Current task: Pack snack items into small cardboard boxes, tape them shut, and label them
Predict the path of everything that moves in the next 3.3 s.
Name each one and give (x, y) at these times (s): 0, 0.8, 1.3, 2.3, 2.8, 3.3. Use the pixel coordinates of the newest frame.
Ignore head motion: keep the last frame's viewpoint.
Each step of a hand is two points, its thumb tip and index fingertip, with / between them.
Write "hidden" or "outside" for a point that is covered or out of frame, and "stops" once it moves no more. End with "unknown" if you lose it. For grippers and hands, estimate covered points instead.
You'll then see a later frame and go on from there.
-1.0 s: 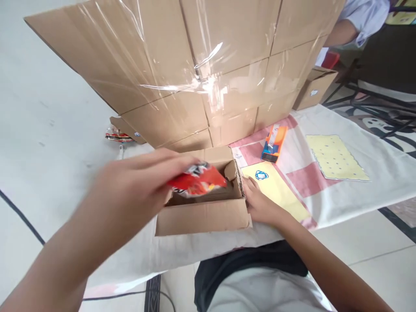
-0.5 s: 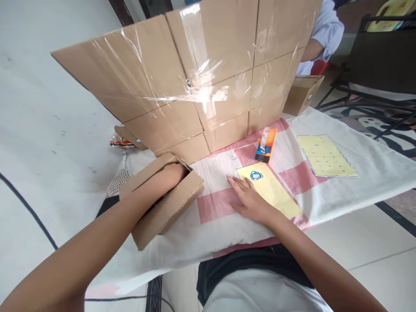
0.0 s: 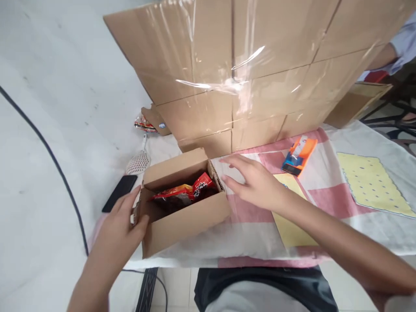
small cardboard box: hidden (184, 218) (179, 209) (195, 207) (228, 195) (237, 197)
right hand: (225, 178)/(220, 164) (220, 179)/(204, 159) (220, 179)/(208, 159) (242, 193)/(225, 167) (293, 214)/(274, 160) (273, 203)/(257, 205)

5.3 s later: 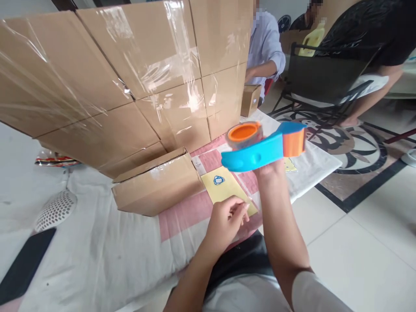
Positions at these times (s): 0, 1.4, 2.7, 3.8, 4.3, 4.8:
blue and white label sticker: (218, 180) (218, 180) (218, 180) (217, 179) (202, 164) (204, 169)
left hand: (245, 202)/(244, 215) (169, 189)/(149, 167) (228, 209)/(223, 190) (230, 209)/(222, 191) (191, 208)/(197, 202) (175, 203)/(172, 203)

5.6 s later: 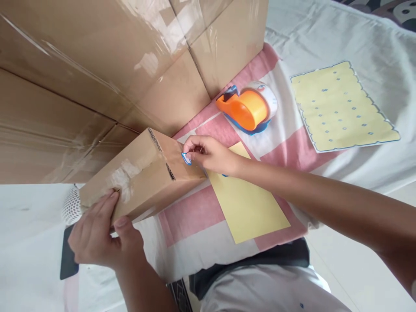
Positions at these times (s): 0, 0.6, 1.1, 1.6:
small cardboard box: (142, 178) (129, 185) (134, 187) (137, 184)
blue and white label sticker: (187, 159) (175, 153) (175, 159) hidden
right hand: (186, 155)/(185, 156) (180, 181)/(171, 145) (180, 191)/(172, 157) (181, 191)/(173, 161)

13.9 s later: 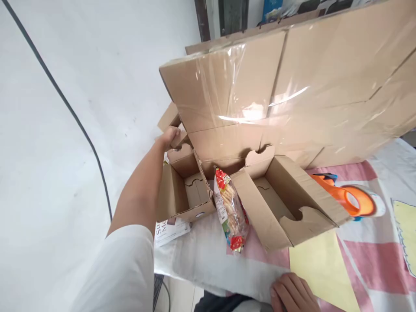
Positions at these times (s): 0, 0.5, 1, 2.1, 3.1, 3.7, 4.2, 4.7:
clear and red bag of biscuits: (230, 211) (230, 211) (230, 211) hidden (285, 199) (276, 206) (268, 230) (268, 230)
small cardboard box with notched flaps: (283, 198) (283, 198) (283, 198) (308, 220) (290, 212) (270, 208) (270, 247) (268, 242)

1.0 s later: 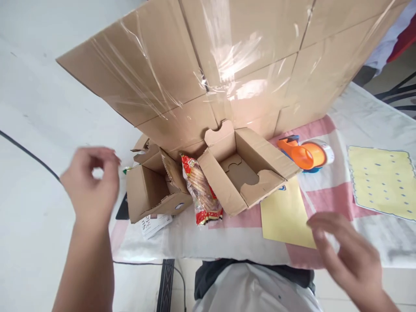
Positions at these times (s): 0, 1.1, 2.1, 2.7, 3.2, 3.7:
clear and red bag of biscuits: (201, 191) hidden (240, 168) (239, 177) (231, 200) (231, 200)
small cardboard box with notched flaps: (244, 169) (253, 182) (246, 179) (237, 181) (232, 214) (231, 210)
right hand: (313, 231)/(306, 230) (284, 200)/(274, 177) (255, 232)/(264, 222) (305, 143)/(303, 146) (272, 171)/(253, 157) (274, 209)/(249, 185)

